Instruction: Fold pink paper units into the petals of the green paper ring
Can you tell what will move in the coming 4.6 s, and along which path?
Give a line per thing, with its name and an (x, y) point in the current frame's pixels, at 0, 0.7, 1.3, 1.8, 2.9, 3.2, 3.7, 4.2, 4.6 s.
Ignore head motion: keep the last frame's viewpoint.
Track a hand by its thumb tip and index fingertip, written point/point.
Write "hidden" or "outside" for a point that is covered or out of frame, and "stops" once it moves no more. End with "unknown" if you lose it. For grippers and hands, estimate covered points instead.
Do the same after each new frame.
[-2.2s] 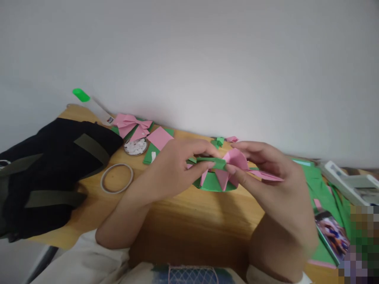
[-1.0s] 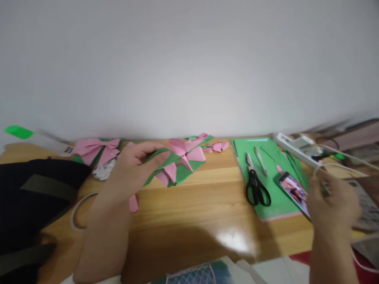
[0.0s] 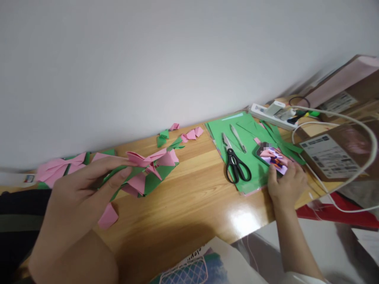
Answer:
green and pink paper flower ring: (148, 168) (147, 171) (149, 179) (138, 186) (137, 170) (137, 170) (138, 169) (141, 169) (143, 169)
left hand: (128, 169)/(135, 163) (131, 171)/(137, 166) (136, 178)/(145, 175) (130, 180)/(142, 181) (126, 171)/(131, 167) (126, 171)/(133, 161) (127, 171)/(134, 161) (128, 169)/(137, 159) (130, 170)/(139, 161)
right hand: (270, 166)/(283, 160) (268, 165)/(279, 160) (276, 167)/(285, 161) (187, 181)/(185, 150) (146, 150)/(132, 142) (148, 155)/(128, 146) (147, 154)/(129, 144) (146, 157)/(136, 146) (146, 156)/(139, 147)

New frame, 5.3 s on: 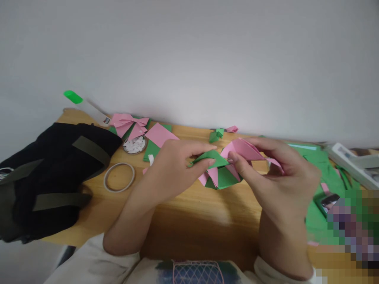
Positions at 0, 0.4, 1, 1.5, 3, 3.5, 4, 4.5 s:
green and pink paper flower ring: (226, 165) (225, 166) (225, 169) (225, 172) (217, 192) stops
left hand: (211, 158)/(218, 158) (211, 157)/(215, 163) (218, 164)/(213, 174) (216, 166)/(210, 178) (204, 229)/(210, 229) stops
right hand: (235, 154)/(241, 141) (234, 155)/(242, 142) (232, 158)/(240, 141) (233, 162)/(235, 138) (227, 234)/(224, 233) (227, 235)/(222, 231) stops

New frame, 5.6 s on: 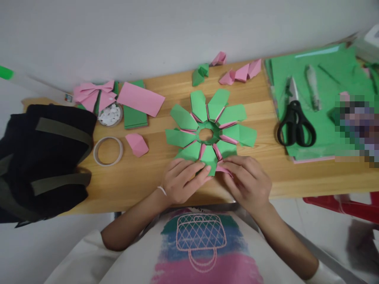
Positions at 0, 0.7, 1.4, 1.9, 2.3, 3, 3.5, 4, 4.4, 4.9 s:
green and pink paper flower ring: (207, 133) (207, 133) (209, 133) (208, 133) (209, 134) (207, 134) (206, 133) (194, 126) (189, 130) (188, 131)
left hand: (210, 175)/(210, 170) (210, 175)/(210, 170) (209, 173)/(210, 170) (209, 174)/(210, 170) (211, 170)/(215, 168) (211, 169)/(216, 166) (210, 167)/(214, 165) (193, 145)/(195, 146) (189, 142)/(191, 140) (188, 143)/(194, 141)
right hand: (224, 169)/(220, 167) (222, 169)/(218, 167) (218, 168)/(218, 167) (221, 172)/(215, 164) (224, 173)/(229, 158) (229, 171)/(222, 164) (225, 170)/(219, 165) (217, 159)/(215, 151) (212, 158)/(206, 152) (212, 149)/(206, 144)

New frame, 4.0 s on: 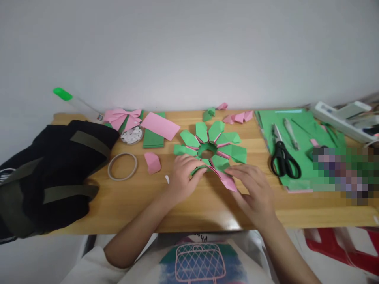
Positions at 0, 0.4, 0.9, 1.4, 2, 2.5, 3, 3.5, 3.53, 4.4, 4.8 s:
green and pink paper flower ring: (207, 151) (203, 154) (201, 155) (196, 155) (194, 152) (194, 153) (194, 153) (194, 156) (194, 156) (203, 169) (203, 168)
left hand: (205, 167)/(206, 168) (201, 164)/(204, 162) (199, 165)/(205, 164) (200, 166)/(204, 164) (198, 164)/(201, 163) (200, 168)/(203, 167) (200, 170)/(204, 168) (180, 175)/(179, 165) (182, 181)/(179, 169) (201, 191)/(202, 186) (199, 188)/(203, 186)
right hand: (226, 180)/(225, 173) (221, 179)/(217, 173) (221, 172)/(216, 167) (212, 175)/(209, 171) (206, 166)/(204, 163) (206, 166)/(204, 167) (205, 168)/(203, 161) (206, 164)/(203, 162) (206, 164)/(203, 162) (222, 176)/(216, 175) (223, 176)/(218, 173)

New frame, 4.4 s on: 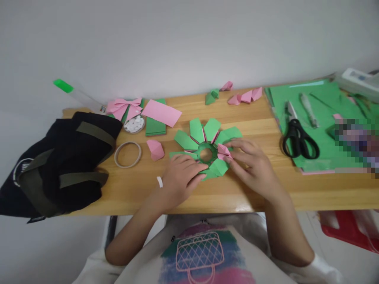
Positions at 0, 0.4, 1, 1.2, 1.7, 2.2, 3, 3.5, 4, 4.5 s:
green and pink paper flower ring: (206, 152) (206, 151) (206, 150) (206, 150) (207, 149) (207, 149) (206, 149) (208, 145) (197, 143) (196, 144)
left hand: (205, 174)/(206, 170) (203, 172)/(207, 169) (204, 165)/(209, 163) (204, 163)/(210, 162) (205, 161)/(211, 160) (203, 162)/(214, 163) (203, 162)/(213, 163) (213, 156)/(222, 145) (211, 148)/(215, 148) (211, 151)/(213, 147)
right hand: (227, 159)/(220, 158) (228, 158)/(222, 155) (228, 159)/(222, 155) (224, 162)/(223, 153) (219, 160)/(221, 151) (219, 161)/(223, 149) (212, 181)/(208, 167) (209, 176)/(205, 166) (195, 176)/(192, 155) (194, 171)/(190, 152)

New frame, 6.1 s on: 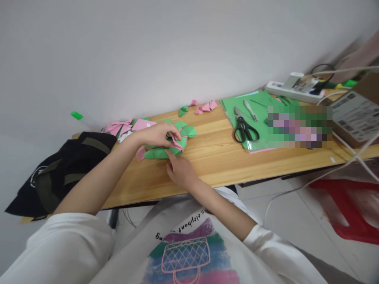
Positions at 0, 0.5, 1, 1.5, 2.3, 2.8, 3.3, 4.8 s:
left hand: (172, 145)/(179, 142) (170, 143)/(177, 148) (174, 143)/(179, 151) (173, 143)/(181, 146) (167, 158)/(168, 149) stops
right hand: (168, 164)/(166, 150) (168, 164)/(166, 150) (168, 165)/(165, 151) (169, 166)/(165, 151) (171, 168)/(167, 150) (264, 135)/(265, 131) (279, 129)/(292, 125) (239, 132)/(238, 132)

